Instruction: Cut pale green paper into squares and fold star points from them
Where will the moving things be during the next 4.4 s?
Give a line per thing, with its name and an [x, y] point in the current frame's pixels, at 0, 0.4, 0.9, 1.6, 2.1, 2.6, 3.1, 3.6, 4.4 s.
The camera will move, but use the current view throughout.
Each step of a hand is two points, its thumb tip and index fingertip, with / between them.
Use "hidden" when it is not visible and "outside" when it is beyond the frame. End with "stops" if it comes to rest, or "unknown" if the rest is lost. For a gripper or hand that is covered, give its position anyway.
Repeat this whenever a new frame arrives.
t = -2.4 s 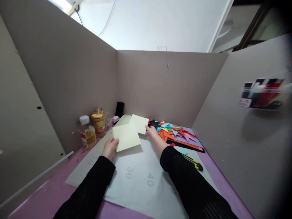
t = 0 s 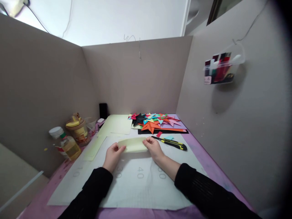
left hand: [125, 146]/[121, 150] [124, 146]/[121, 150] [124, 146]/[121, 150] [124, 146]/[119, 144] [123, 146]/[121, 144] [122, 145]/[122, 146] [121, 146]/[121, 147] [120, 146]/[118, 150] [118, 145]/[117, 149]

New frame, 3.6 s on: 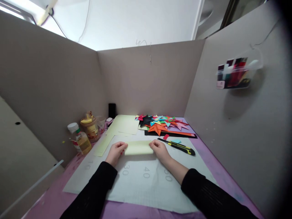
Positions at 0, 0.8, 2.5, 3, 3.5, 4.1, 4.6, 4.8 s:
left hand: [128, 145]/[126, 148] [127, 144]/[125, 147] [131, 150]/[132, 149] unknown
right hand: [150, 143]/[152, 147] [148, 144]/[150, 148] [138, 156]/[135, 157] [133, 162]/[131, 161] [128, 165]/[125, 162] [151, 160]/[147, 158] [144, 160]/[139, 151] [139, 164]/[134, 154]

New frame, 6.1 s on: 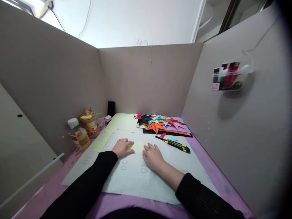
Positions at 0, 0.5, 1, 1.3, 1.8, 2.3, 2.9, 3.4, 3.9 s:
pale green paper square: [136, 147] [136, 147] [133, 148] [133, 147] [132, 146] [133, 147] [137, 147] [134, 146] [134, 142]
left hand: [135, 151]/[134, 143] [130, 153]/[133, 146] [137, 161]/[143, 156] [131, 162]/[134, 158] [126, 163]/[126, 159] [126, 159]/[124, 160] [129, 148]/[130, 143] [119, 137]/[121, 135] [127, 143]/[125, 136]
right hand: [144, 154]/[142, 154] [146, 154]/[145, 155] [146, 153]/[145, 155] [146, 153]/[145, 155] [129, 160]/[125, 152] [146, 154]/[147, 156] [147, 140]/[149, 139] [146, 143]/[144, 143] [148, 144]/[144, 143]

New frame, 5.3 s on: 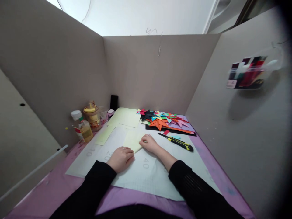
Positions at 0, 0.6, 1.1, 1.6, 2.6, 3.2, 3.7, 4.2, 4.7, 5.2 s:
left hand: [134, 156]/[135, 157] [135, 156]/[138, 151] [136, 157]/[136, 156] [136, 158]/[137, 152] [138, 158]/[138, 150] [138, 157]/[138, 149] [137, 158]/[138, 150] [132, 162]/[134, 158] [123, 146]/[125, 136] [127, 133]/[130, 135]
right hand: [140, 142]/[141, 144] [140, 140]/[140, 142] [141, 140]/[140, 142] [141, 141]/[141, 142] [140, 140]/[141, 141] [149, 148]/[146, 148] [143, 156]/[136, 149] [150, 150]/[146, 143] [143, 157]/[136, 150] [142, 155]/[136, 148]

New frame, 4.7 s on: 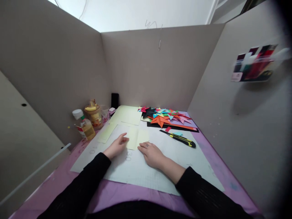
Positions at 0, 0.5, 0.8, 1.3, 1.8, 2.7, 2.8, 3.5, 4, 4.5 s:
pale green paper square: [137, 138] [137, 137] [138, 137] [143, 140] [142, 144] [144, 139] [141, 139] [136, 135] stops
left hand: [125, 144]/[126, 134] [128, 131]/[132, 132] [133, 141]/[138, 140] [135, 145]/[141, 143] unknown
right hand: [145, 154]/[138, 148] [144, 152]/[138, 145] [142, 149]/[137, 142] [153, 138]/[147, 136] [142, 140]/[136, 134] [150, 134]/[151, 129] [148, 135]/[148, 129] [142, 145]/[136, 141] [141, 144]/[136, 142] [143, 147]/[138, 145]

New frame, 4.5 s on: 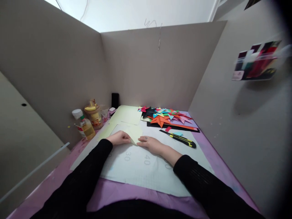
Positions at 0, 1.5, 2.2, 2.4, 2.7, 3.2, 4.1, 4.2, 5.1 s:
left hand: [131, 142]/[131, 142] [132, 136]/[130, 138] [133, 135]/[131, 138] [133, 135]/[132, 138] [133, 135]/[132, 138] [133, 135]/[132, 138] [131, 136]/[131, 138] [131, 136]/[131, 138] [127, 137]/[129, 133]

